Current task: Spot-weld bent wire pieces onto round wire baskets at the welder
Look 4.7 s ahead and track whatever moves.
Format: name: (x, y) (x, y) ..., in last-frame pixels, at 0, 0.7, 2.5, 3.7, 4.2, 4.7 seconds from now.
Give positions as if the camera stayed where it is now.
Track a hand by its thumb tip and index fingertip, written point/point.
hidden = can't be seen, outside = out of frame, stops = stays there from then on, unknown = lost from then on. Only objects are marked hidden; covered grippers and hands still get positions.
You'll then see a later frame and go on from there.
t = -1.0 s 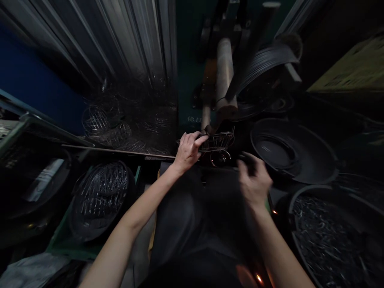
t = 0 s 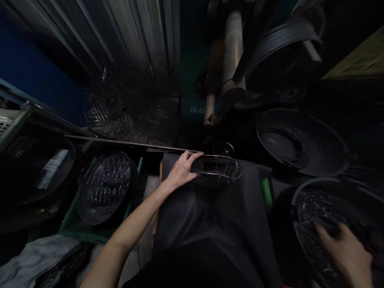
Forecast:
round wire basket: (214, 167) (207, 146) (211, 131) (215, 132) (215, 137) (214, 166)
small bent wire piece: hidden (225, 149) (216, 134) hidden hidden hidden
left hand: (197, 171)/(203, 153) (195, 150)/(208, 138) (196, 137)/(205, 125) (202, 142)/(198, 127) (202, 148)/(201, 133) (206, 172)/(205, 153)
right hand: (312, 217)/(312, 217) (218, 149)/(220, 154) (213, 135)/(213, 135) unknown

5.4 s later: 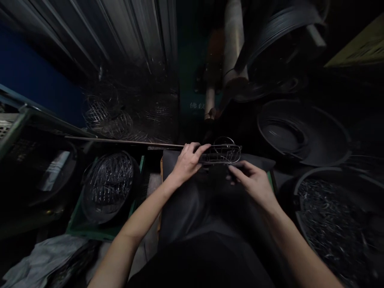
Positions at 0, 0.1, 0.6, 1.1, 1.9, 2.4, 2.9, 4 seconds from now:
round wire basket: (215, 154) (214, 151) (214, 142) (214, 133) (211, 127) (216, 134) (216, 141) (215, 127)
small bent wire piece: (233, 164) (225, 155) (220, 146) (219, 135) (222, 134) (224, 133) (223, 142) (219, 129)
left hand: (197, 161)/(208, 145) (197, 158)/(210, 143) (198, 150)/(209, 135) (197, 139)/(209, 126) (201, 133)/(208, 120) (208, 145)/(207, 128) (205, 149)/(209, 133) (204, 137)/(207, 121)
right hand: (229, 167)/(231, 169) (220, 155)/(223, 159) (216, 147)/(216, 148) (216, 138)/(216, 138) (216, 132)/(215, 133) (222, 137)/(223, 137) (218, 144)/(219, 146) (217, 131)/(218, 133)

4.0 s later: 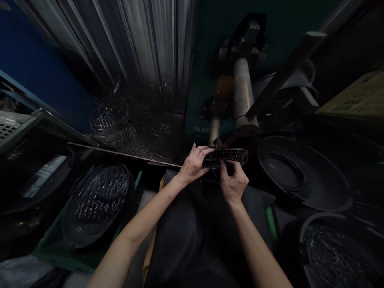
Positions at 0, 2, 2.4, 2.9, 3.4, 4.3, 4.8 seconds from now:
round wire basket: (221, 158) (220, 194) (222, 179) (219, 167) (221, 159) (217, 154) (216, 195)
small bent wire piece: hidden hidden (234, 182) (224, 170) (224, 162) hidden hidden
left hand: (209, 165)/(213, 150) (203, 196)/(211, 175) (204, 183)/(219, 171) (202, 173)/(214, 160) (204, 166)/(216, 153) (202, 160)/(214, 148) (213, 197)/(223, 179)

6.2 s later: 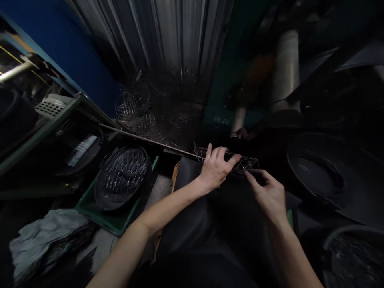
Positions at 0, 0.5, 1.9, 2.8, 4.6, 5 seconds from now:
round wire basket: (228, 162) (231, 155) (240, 144) (243, 146) (233, 194) (237, 185)
small bent wire piece: (247, 170) (249, 158) (247, 146) hidden hidden hidden
left hand: (228, 161)/(238, 154) (225, 161)/(238, 149) (229, 153)/(239, 137) (230, 151)/(237, 134) (213, 196)/(219, 174) (226, 192)/(239, 173)
right hand: (245, 171)/(246, 171) (244, 157)/(244, 160) (245, 148)/(244, 148) (249, 155)/(252, 150) unknown

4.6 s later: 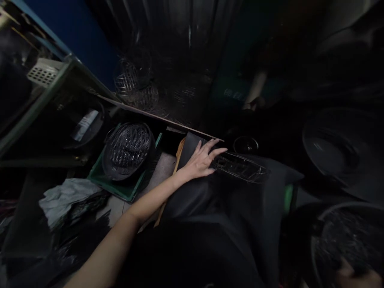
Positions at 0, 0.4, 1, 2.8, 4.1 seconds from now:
round wire basket: (236, 168) (242, 159) (251, 152) (253, 114) (253, 121)
small bent wire piece: hidden (278, 209) (271, 160) hidden (263, 126)
left hand: (216, 169)/(224, 148) (229, 166)/(246, 146) (231, 153)/(252, 144) (238, 116)/(253, 109) (238, 132)/(247, 119)

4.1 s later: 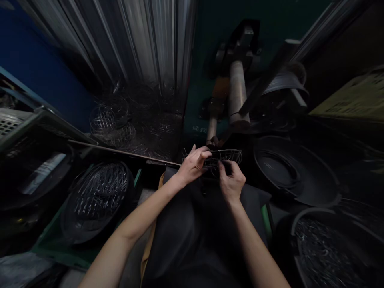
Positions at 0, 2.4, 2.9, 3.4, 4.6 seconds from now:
round wire basket: (215, 158) (209, 183) (218, 188) hidden (217, 168)
small bent wire piece: hidden hidden hidden (252, 219) (226, 172)
left hand: (207, 166)/(210, 157) (201, 192)/(204, 173) (213, 193)/(217, 175) unknown
right hand: (220, 162)/(220, 163) (295, 257)/(297, 265) (354, 259)/(346, 261) (259, 226)/(253, 225) (222, 172)/(222, 175)

